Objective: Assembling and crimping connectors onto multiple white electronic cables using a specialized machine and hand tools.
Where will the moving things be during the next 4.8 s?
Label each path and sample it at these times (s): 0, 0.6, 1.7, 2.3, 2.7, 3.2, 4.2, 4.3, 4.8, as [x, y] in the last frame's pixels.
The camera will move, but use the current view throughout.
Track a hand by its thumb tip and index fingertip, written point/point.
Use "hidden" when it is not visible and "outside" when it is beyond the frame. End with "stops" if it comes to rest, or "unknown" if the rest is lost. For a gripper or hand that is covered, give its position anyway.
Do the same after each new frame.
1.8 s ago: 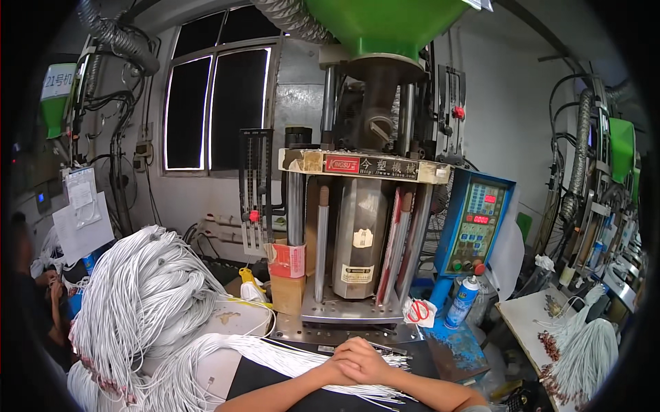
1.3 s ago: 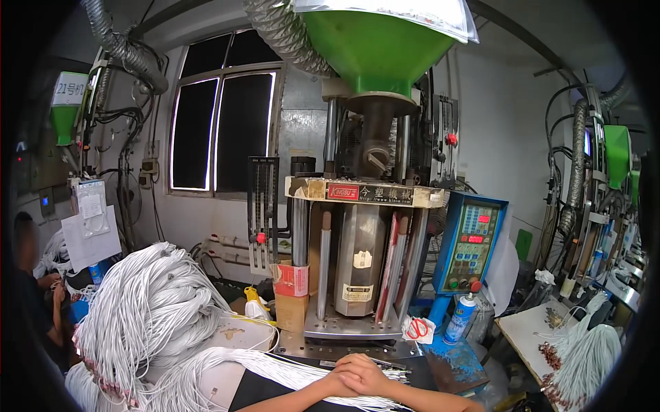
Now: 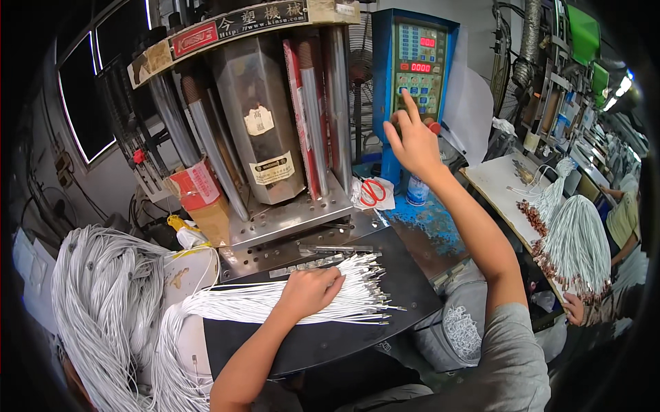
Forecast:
right hand: [388, 130]/[399, 129] [399, 115]/[403, 120] [412, 113]/[418, 115] [416, 110]/[419, 108] [414, 110]/[420, 115] [413, 116]/[421, 118] [411, 128]/[420, 138] stops

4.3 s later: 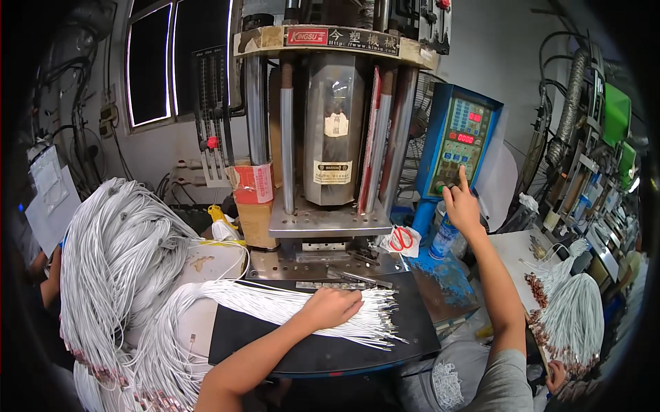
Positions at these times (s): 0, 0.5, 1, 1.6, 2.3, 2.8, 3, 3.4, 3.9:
right hand: [445, 189]/[451, 199] [445, 188]/[451, 199] [444, 187]/[450, 198] [452, 178]/[456, 181] [452, 178]/[457, 180] [447, 186]/[453, 195] stops

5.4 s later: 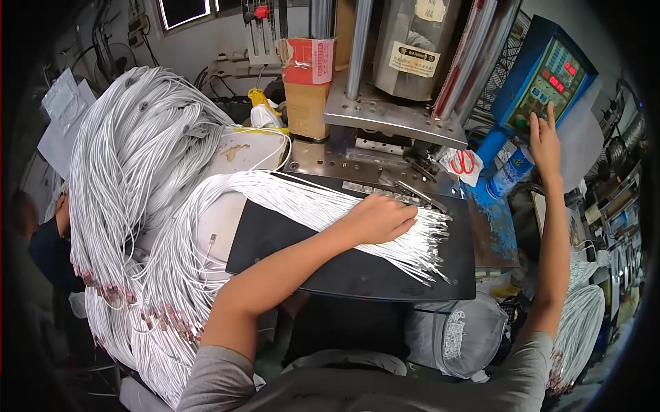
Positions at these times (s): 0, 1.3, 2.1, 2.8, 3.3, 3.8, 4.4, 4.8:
red-handled scissors: [461, 165] [461, 165] [461, 165] [461, 165] [461, 165] [461, 165] [469, 170] [473, 183]
right hand: [533, 116]/[532, 119] [521, 127]/[525, 138] [520, 124]/[524, 135] [521, 123]/[524, 134] [521, 123]/[525, 134] [506, 137]/[511, 139] [467, 170]/[477, 163] [466, 189]/[483, 173]

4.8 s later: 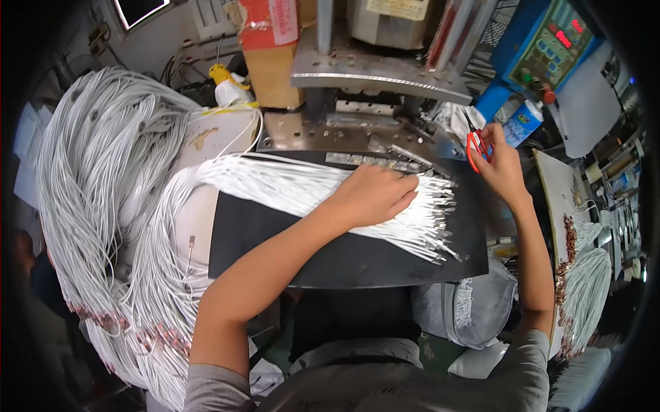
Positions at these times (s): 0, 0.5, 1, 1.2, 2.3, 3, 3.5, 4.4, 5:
red-handled scissors: [475, 143] [383, 112] [373, 102] [377, 109] [369, 119] [373, 122] [400, 119] [470, 153] [467, 156]
right hand: [466, 149]/[484, 131] [383, 113]/[402, 108] [376, 97]/[385, 86] [379, 100]/[387, 91] [366, 113]/[381, 106] [373, 122]/[392, 123] [397, 117]/[415, 121] [466, 150]/[471, 148] [523, 68]/[529, 74]

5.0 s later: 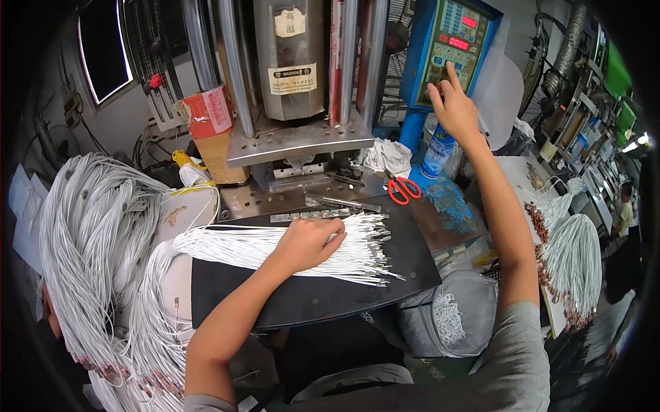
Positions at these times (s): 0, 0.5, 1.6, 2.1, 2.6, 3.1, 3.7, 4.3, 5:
slotted metal connector jig: [309, 215] [309, 215] [309, 215] [309, 215] [309, 215] [309, 215] [309, 215] [303, 216] [296, 216]
left hand: [342, 236]/[337, 234] [344, 233]/[338, 231] [345, 230]/[339, 228] [345, 231]/[340, 229] [353, 229]/[345, 228] [189, 203]/[186, 205] [195, 235]/[193, 240] [315, 224]/[308, 228] [300, 233]/[295, 233]

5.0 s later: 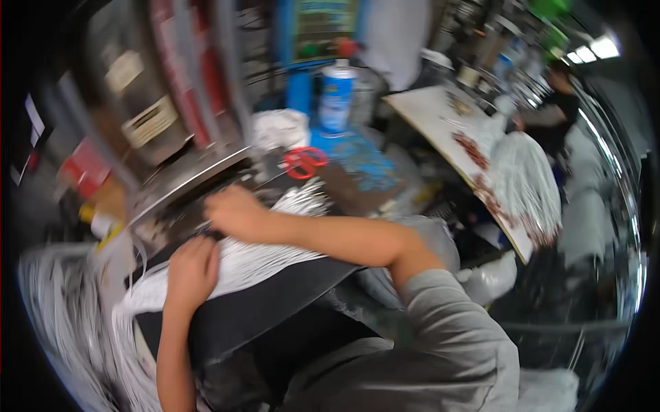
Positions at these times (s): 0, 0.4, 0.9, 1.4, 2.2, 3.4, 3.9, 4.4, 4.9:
slotted metal connector jig: [206, 232] [202, 230] [211, 225] [221, 222] stops
left hand: [216, 249]/[211, 251] [222, 247]/[218, 247] [250, 242]/[240, 251] [285, 244]/[273, 229] [292, 248]/[283, 218] [295, 250]/[286, 220] stops
right hand: [217, 227]/[219, 223] [217, 230]/[216, 226] [231, 230]/[223, 222] [310, 42]/[320, 41] [305, 47]/[319, 51] [301, 45]/[313, 45] [297, 40]/[311, 40] [299, 38]/[313, 37] [304, 37]/[314, 32]

